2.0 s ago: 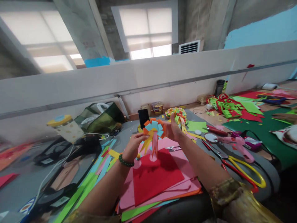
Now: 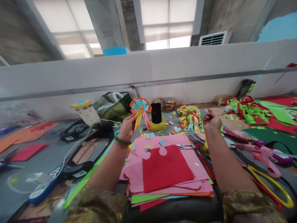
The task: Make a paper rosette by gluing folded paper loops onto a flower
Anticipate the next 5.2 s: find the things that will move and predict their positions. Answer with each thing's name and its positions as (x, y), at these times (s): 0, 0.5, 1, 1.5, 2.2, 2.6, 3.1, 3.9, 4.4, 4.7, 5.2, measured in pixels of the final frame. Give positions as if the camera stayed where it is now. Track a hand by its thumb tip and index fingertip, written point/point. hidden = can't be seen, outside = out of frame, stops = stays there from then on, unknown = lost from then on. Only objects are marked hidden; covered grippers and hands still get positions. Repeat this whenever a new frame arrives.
orange and blue paper rosette with tails: (141, 108) (165, 119) (160, 121) (155, 123) (165, 151) stops
left hand: (142, 114)/(138, 115) (163, 126)/(160, 126) unknown
right hand: (207, 109)/(210, 110) (167, 122)/(167, 126) (192, 110)/(197, 111) (190, 110)/(193, 111) (185, 111)/(188, 114) (173, 122)/(182, 130) (170, 123)/(173, 131) (167, 129)/(167, 138) (173, 120)/(176, 118) (178, 117)/(180, 126) (183, 114)/(183, 120)

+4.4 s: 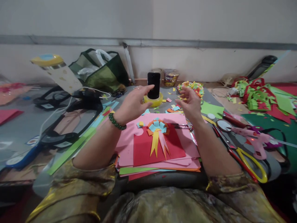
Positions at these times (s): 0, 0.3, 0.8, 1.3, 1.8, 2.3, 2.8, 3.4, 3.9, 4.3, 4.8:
left hand: (151, 102)/(155, 90) (156, 104)/(157, 96) (152, 106)/(153, 105) (147, 102)/(148, 102) (167, 122)/(171, 98) (153, 87)/(155, 91) (174, 127)/(178, 119) (178, 104)/(187, 123) (154, 86)/(158, 89) (130, 95)/(127, 96) (138, 106)/(137, 103)
right hand: (173, 96)/(177, 94) (179, 93)/(179, 104) (186, 90)/(185, 98) (217, 82)/(207, 96) (178, 102)/(169, 113) (170, 107)/(163, 119) (168, 114)/(165, 112) (172, 131)/(178, 144) (180, 102)/(171, 105) (233, 84)/(232, 81) (215, 91)/(209, 95)

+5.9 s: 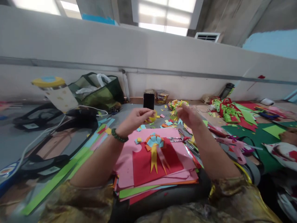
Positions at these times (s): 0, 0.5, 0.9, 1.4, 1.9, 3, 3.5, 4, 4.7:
small green paper piece: hidden (176, 127) (178, 130) (161, 125) (157, 165) (157, 169) stops
pink hot glue gun: (236, 146) (236, 146) (236, 146) (236, 146) (236, 146) (188, 145) (175, 147) stops
left hand: (156, 113)/(156, 115) (177, 135)/(168, 133) (182, 133)/(172, 135) (169, 137)/(159, 137) (160, 165)/(152, 166) (155, 162)/(156, 167) (155, 162)/(159, 165) stops
right hand: (179, 101)/(177, 115) (186, 109)/(179, 127) (182, 134)/(180, 125) (240, 176)/(227, 178) (285, 165)/(289, 174) (184, 150)/(184, 156) (171, 152)/(168, 153) (172, 152)/(173, 156) (172, 153)/(177, 158)

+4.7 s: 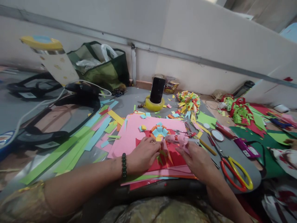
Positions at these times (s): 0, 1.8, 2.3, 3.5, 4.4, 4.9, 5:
small green paper piece: (160, 160) (164, 142) (164, 141) (167, 136) (166, 135) stops
pink hot glue gun: (180, 141) (246, 147) (241, 147) stops
left hand: (158, 152)/(160, 156) (162, 141)/(154, 151) (162, 139)/(153, 150) (155, 142)/(162, 140) (156, 146)/(158, 144) stops
right hand: (177, 146)/(180, 152) (238, 149)/(243, 157) (246, 155)/(254, 165) (164, 128)/(167, 133) (165, 128)/(168, 133) (164, 130)/(167, 134) (164, 131)/(165, 132)

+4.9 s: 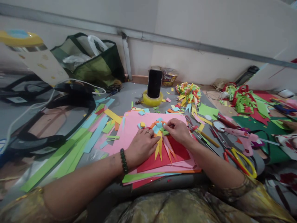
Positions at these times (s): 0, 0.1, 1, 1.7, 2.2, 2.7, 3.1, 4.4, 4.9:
pink hot glue gun: (244, 138) (244, 138) (244, 138) (244, 138) (244, 138) (244, 138) (244, 138) (244, 138) (227, 142)
left hand: (157, 143)/(158, 141) (157, 143)/(158, 141) (157, 142)/(158, 141) (157, 143)/(157, 143) (157, 143)/(157, 142) (157, 143)/(156, 143) (157, 142)/(158, 141) (164, 161)/(162, 147) (164, 168)/(162, 154)
right hand: (164, 126)/(168, 130) (164, 127)/(165, 128) (166, 129)/(162, 130) (169, 121)/(166, 124) (166, 129)/(162, 132) (164, 128)/(160, 130) (176, 126)/(167, 127) (238, 139)/(245, 148) unknown

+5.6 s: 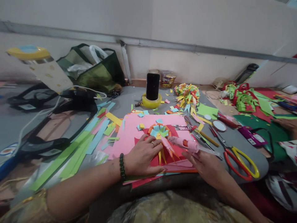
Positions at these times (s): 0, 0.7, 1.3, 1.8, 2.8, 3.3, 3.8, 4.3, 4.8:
pink hot glue gun: (187, 144) (181, 139) (180, 143) (180, 144) (279, 135) (256, 139) stops
small yellow and blue folded paper loop: (141, 127) (141, 127) (141, 127) (141, 127) (141, 127) (141, 127) (141, 127) (143, 125) (145, 121)
left hand: (166, 170)/(162, 152) (165, 170)/(161, 152) (165, 170)/(162, 151) (165, 170)/(161, 153) (160, 164)/(163, 150) (156, 147)/(159, 142) (140, 130)/(145, 125) (141, 126)/(140, 129) (141, 124)/(144, 124)
right hand: (184, 149)/(182, 158) (178, 145)/(173, 146) (178, 148)/(171, 150) (177, 147)/(171, 148) (251, 136)/(263, 145) (242, 145)/(250, 151) (246, 143)/(246, 138) (211, 138)/(209, 139) (185, 134)/(182, 136)

